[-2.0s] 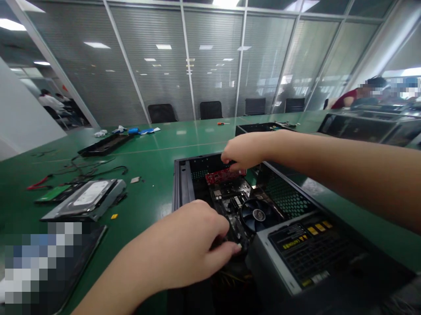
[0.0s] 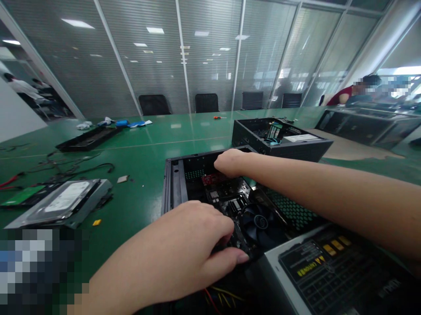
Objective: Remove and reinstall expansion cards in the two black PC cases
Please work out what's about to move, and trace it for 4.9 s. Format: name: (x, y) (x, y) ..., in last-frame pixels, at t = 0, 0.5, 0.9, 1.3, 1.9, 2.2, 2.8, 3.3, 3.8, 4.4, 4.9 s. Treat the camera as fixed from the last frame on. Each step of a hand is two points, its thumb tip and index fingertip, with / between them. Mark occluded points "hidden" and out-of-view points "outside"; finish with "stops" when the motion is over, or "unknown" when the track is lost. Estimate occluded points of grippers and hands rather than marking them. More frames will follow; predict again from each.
red expansion card: (220, 179) (220, 178) (220, 178) (214, 176) (211, 179) (217, 184) (220, 186) (226, 189) (230, 191) (221, 191) (216, 175)
right hand: (225, 175)/(222, 172) (225, 173)/(221, 170) (228, 173)/(222, 170) (220, 174)/(216, 170) (214, 174)/(212, 174) (219, 177)/(217, 178) (213, 180)/(218, 179) (209, 176)/(219, 180) (214, 184)/(222, 185) (232, 195)/(221, 186) (224, 177)/(219, 169)

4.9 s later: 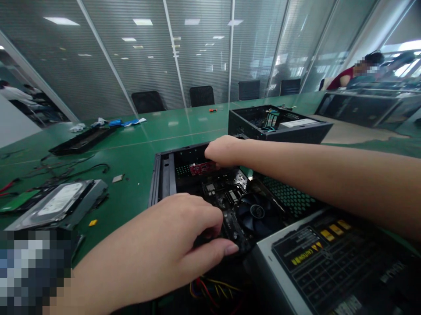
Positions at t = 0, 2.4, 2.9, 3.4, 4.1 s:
black PC case with dark fan and yellow-labelled power supply: (260, 229) (260, 229) (260, 229) (212, 205) (186, 143)
red expansion card: (210, 168) (201, 171) (201, 171) (201, 171) hidden
left hand: (234, 244)/(214, 251) (234, 249)/(210, 250) (234, 247)/(210, 245) (191, 176)/(180, 186) (145, 159)/(136, 172)
right hand: (218, 169)/(212, 161) (225, 219)/(225, 211) unknown

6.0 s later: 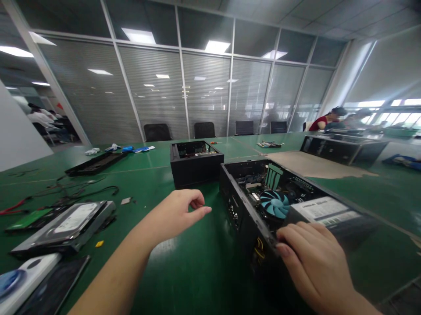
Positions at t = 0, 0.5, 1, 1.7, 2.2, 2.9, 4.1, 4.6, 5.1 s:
black PC case with light blue fan: (283, 214) (268, 230) (253, 247) (253, 253) stops
dark blue expansion card: (250, 179) (250, 179) (250, 179) (213, 202) (212, 204) (210, 207) (215, 214) stops
left hand: (211, 209)/(205, 209) (241, 253)/(226, 265) (228, 297)/(207, 292) (237, 299)/(219, 284) (238, 291)/(222, 282) (238, 293)/(218, 284) stops

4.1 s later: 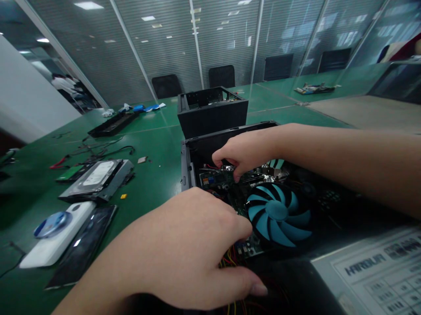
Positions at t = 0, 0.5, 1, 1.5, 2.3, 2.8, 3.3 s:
right hand: (238, 180)/(220, 168) (238, 181)/(220, 171) (238, 181)/(221, 170) (239, 181)/(219, 169) (231, 166)/(219, 161) (232, 172)/(223, 171) (240, 175)/(226, 173)

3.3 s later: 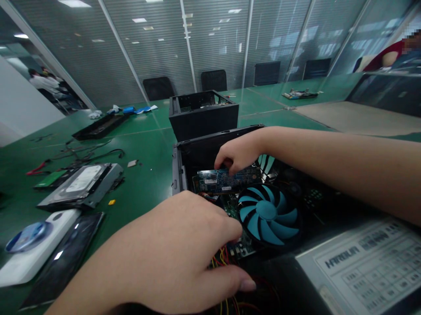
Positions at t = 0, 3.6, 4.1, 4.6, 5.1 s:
black PC case with light blue fan: (270, 224) (278, 234) (312, 212) (334, 174) (323, 145)
dark blue expansion card: (227, 179) (227, 169) (227, 169) hidden hidden
left hand: (250, 284)/(220, 264) (210, 239)/(238, 238) (247, 190)/(253, 186) (279, 142)/(284, 143) (225, 117)/(223, 105)

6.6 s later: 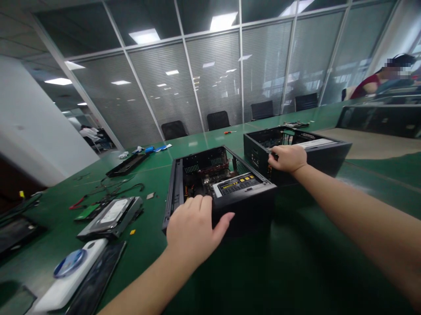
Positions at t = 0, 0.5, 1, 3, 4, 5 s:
black PC case with dark fan and yellow-labelled power supply: (217, 192) (231, 230) (229, 231) (229, 237) stops
black PC case with light blue fan: (293, 153) (294, 157) (292, 156) (272, 153) stops
red expansion card: (217, 171) (217, 171) (217, 171) (214, 188) (212, 190) (212, 191)
left hand: (230, 216)/(211, 208) (223, 311)/(234, 264) (196, 186)/(191, 178) (195, 186)/(191, 185) (197, 189)/(191, 190) (196, 188)/(191, 191)
right hand: (270, 156)/(273, 154) (271, 156)/(276, 156) (271, 156)/(276, 155) (218, 185)/(210, 185) (224, 186)/(214, 184) (221, 191)/(218, 187)

